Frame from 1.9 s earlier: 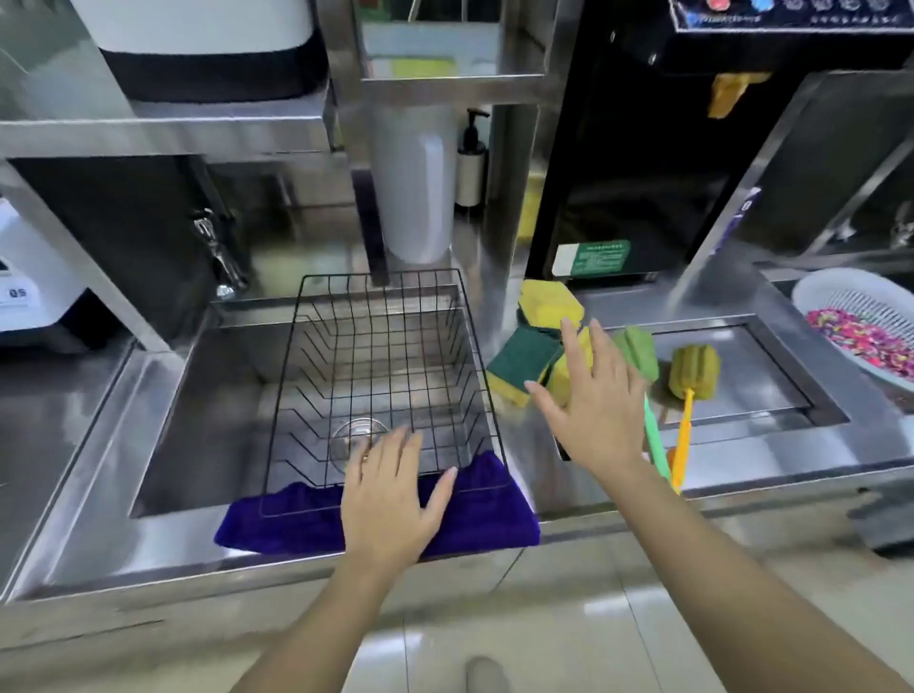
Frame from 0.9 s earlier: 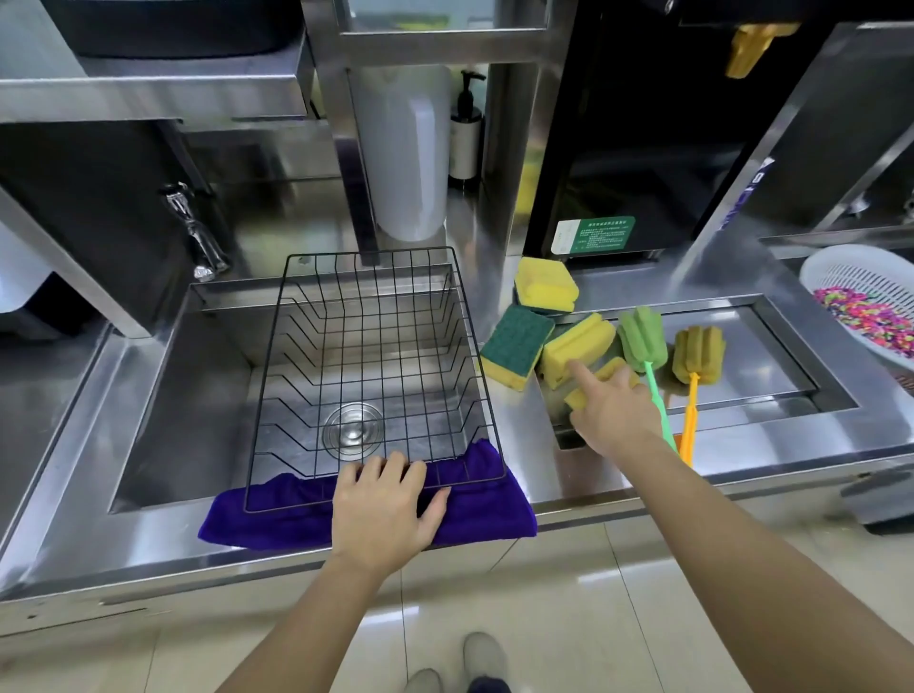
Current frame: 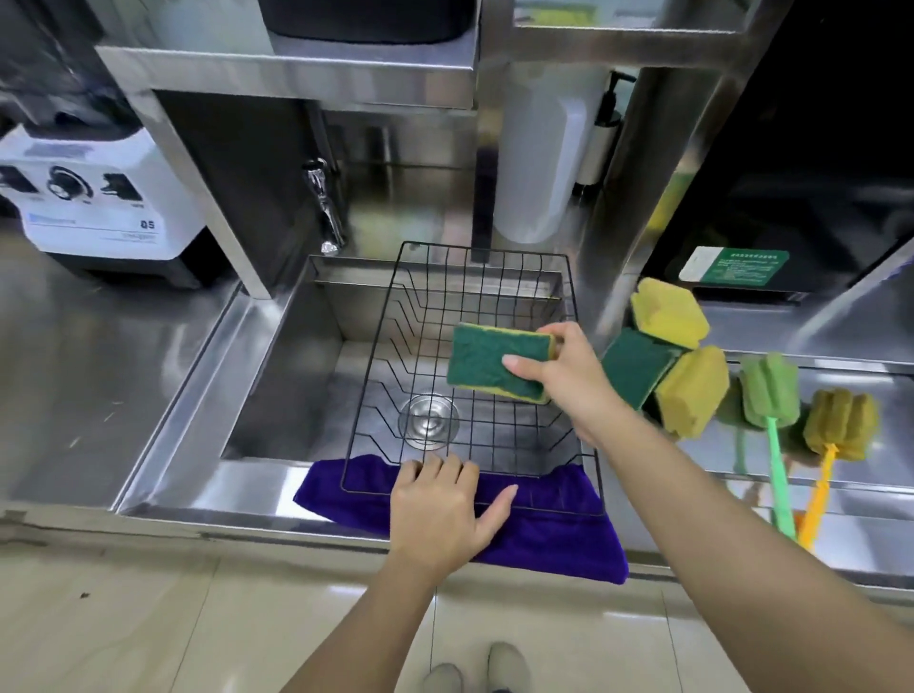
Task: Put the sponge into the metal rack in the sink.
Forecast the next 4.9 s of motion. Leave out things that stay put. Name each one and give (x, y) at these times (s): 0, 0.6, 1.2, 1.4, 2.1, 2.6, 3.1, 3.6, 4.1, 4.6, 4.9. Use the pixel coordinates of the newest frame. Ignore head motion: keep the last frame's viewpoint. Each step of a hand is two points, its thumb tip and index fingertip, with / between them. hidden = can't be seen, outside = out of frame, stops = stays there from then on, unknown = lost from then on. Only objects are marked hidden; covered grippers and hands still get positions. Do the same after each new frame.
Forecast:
green and yellow sponge: (501, 361) (428, 438) stops
green and yellow sponge: (634, 367) (634, 367) (618, 372) (620, 368) (634, 354) (548, 391) (518, 446) stops
yellow sponge with dark green pad: (670, 313) (670, 313) (670, 313) (670, 313) (670, 313) (670, 313) (670, 313) (670, 313) (670, 313) (606, 312) (612, 306)
right hand: (502, 359)/(531, 333) (435, 439)/(446, 434) (619, 346)/(658, 340) (606, 356)/(667, 354) (621, 349)/(660, 351) (549, 387)/(545, 360) (514, 429)/(516, 424) (518, 435)/(521, 424) (567, 341)/(563, 309) (633, 345)/(616, 277) (610, 346)/(644, 295)

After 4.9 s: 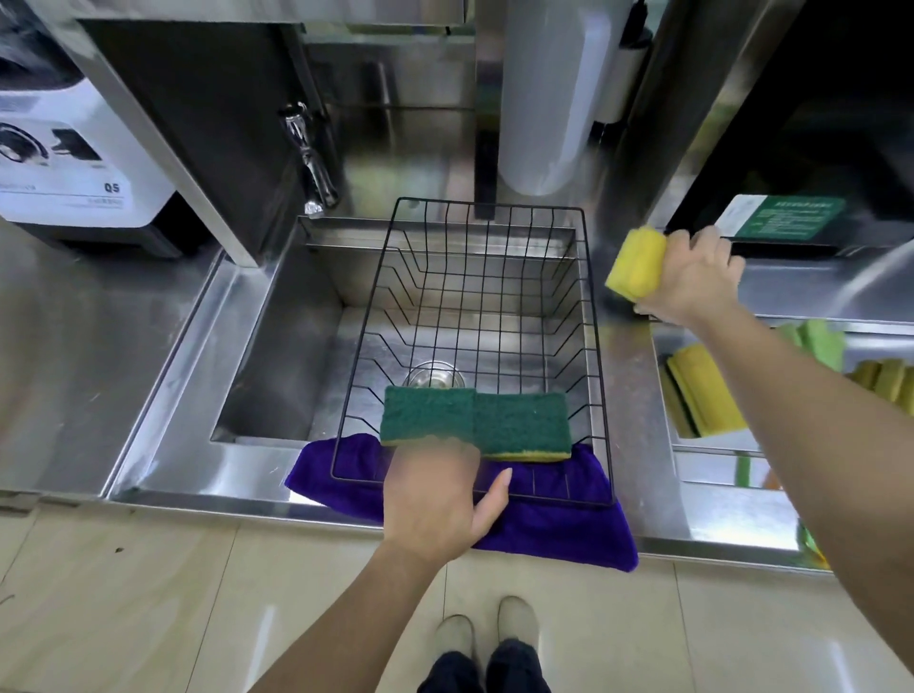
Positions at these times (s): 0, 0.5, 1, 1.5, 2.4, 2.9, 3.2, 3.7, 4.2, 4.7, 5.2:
yellow sponge with dark green pad: (641, 264) (571, 262) (454, 337) (442, 354) stops
green and yellow sponge: (704, 390) (704, 390) (704, 390) (704, 390) (704, 390) (704, 390) (718, 366) (728, 368) (737, 374) (641, 308) (535, 348)
left hand: (501, 452)/(462, 459) (502, 451)/(465, 460) (502, 452)/(466, 461) (501, 452)/(467, 462) (504, 453)/(470, 464) (556, 462)/(513, 469) (607, 497)/(561, 482) (603, 496)/(563, 484) (603, 494)/(562, 485) (548, 473)/(504, 452) (522, 468)/(483, 472)
right hand: (636, 309)/(679, 249) (541, 273)/(586, 205) (461, 360)/(468, 307) (457, 348)/(472, 341) (464, 348)/(476, 309) (599, 348)/(609, 323) (686, 375)/(718, 351) (697, 409)/(759, 339) (751, 365)/(751, 291) (641, 286)/(666, 282) (534, 332)/(536, 321)

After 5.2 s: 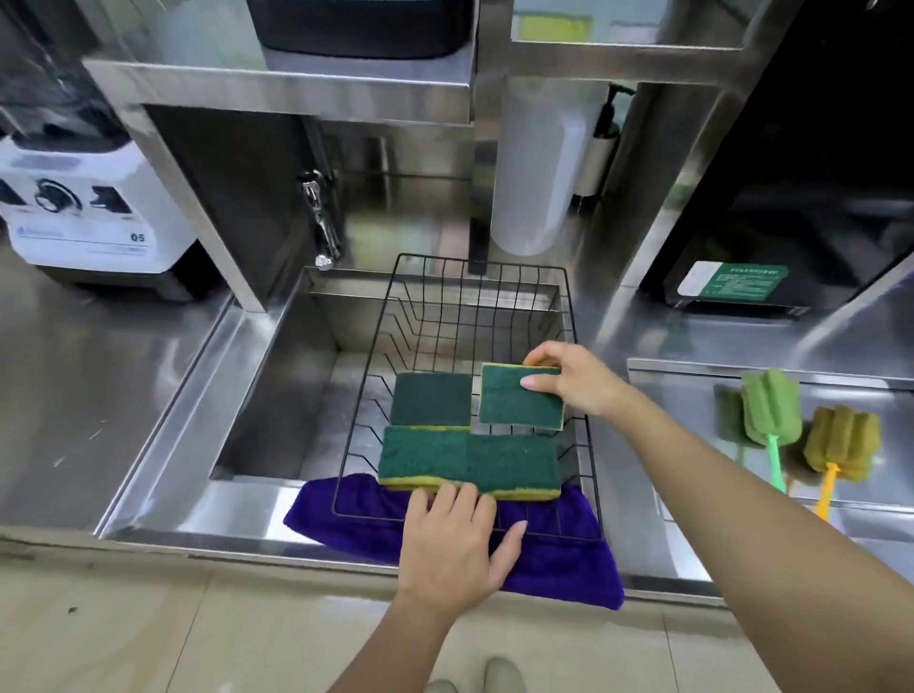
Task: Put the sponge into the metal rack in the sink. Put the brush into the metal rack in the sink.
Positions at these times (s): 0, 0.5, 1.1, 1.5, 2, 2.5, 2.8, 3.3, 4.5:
green and yellow sponge: (521, 396) (516, 403) (511, 413) stops
green sponge brush: (773, 440) (773, 440) (773, 440) (773, 440) (773, 440) (776, 452) (766, 429) (675, 354) (535, 360)
left hand: (512, 509)/(474, 515) (513, 506)/(474, 518) (514, 506)/(475, 518) (513, 505)/(474, 517) (612, 540)/(562, 514) (607, 526)/(562, 522) (616, 528)/(564, 519) (560, 505)/(509, 518) (550, 499)/(507, 515)
right hand: (520, 381)/(521, 371) (518, 385)/(529, 382) (512, 399)/(518, 397) (509, 395)/(506, 374) (600, 405)/(598, 382) (768, 465)/(787, 458) (750, 443)/(757, 446) (671, 375)/(666, 374) (541, 363)/(535, 356)

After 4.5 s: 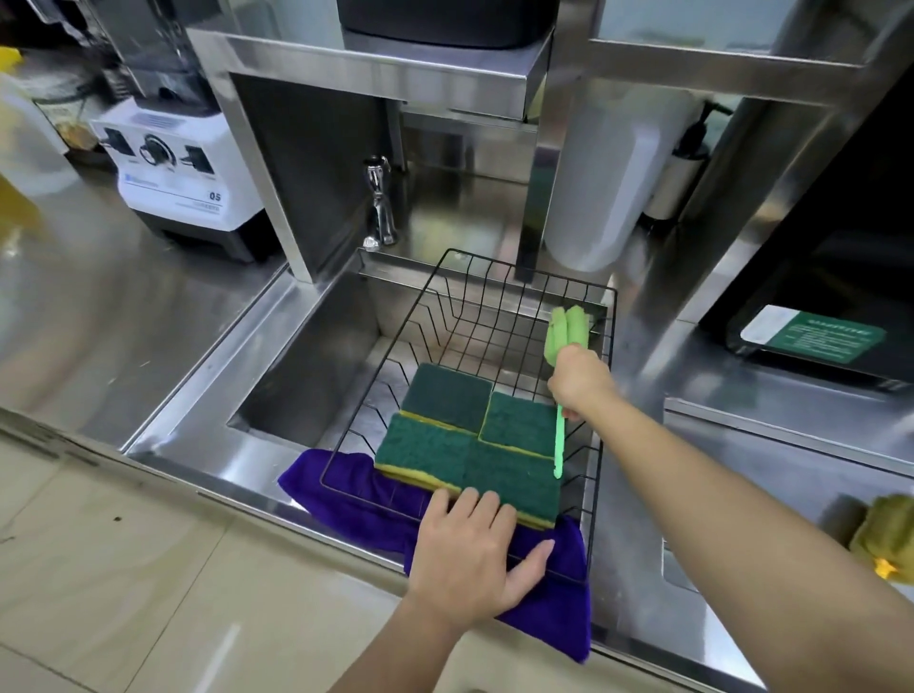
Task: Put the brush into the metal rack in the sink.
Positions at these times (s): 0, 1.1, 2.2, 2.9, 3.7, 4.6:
yellow sponge brush with orange handle: (885, 557) (885, 557) (684, 390) (521, 369) (518, 376) (488, 383)
left hand: (540, 525)/(493, 531) (620, 561)/(568, 544) (500, 504)/(458, 508) (500, 501)/(463, 510) (498, 501)/(463, 514) (504, 515)/(480, 503)
right hand: (567, 383)/(564, 375) (832, 454)/(835, 451) (679, 375)/(697, 353) (517, 357)/(532, 334) (520, 374)/(524, 361) (536, 336)/(539, 324)

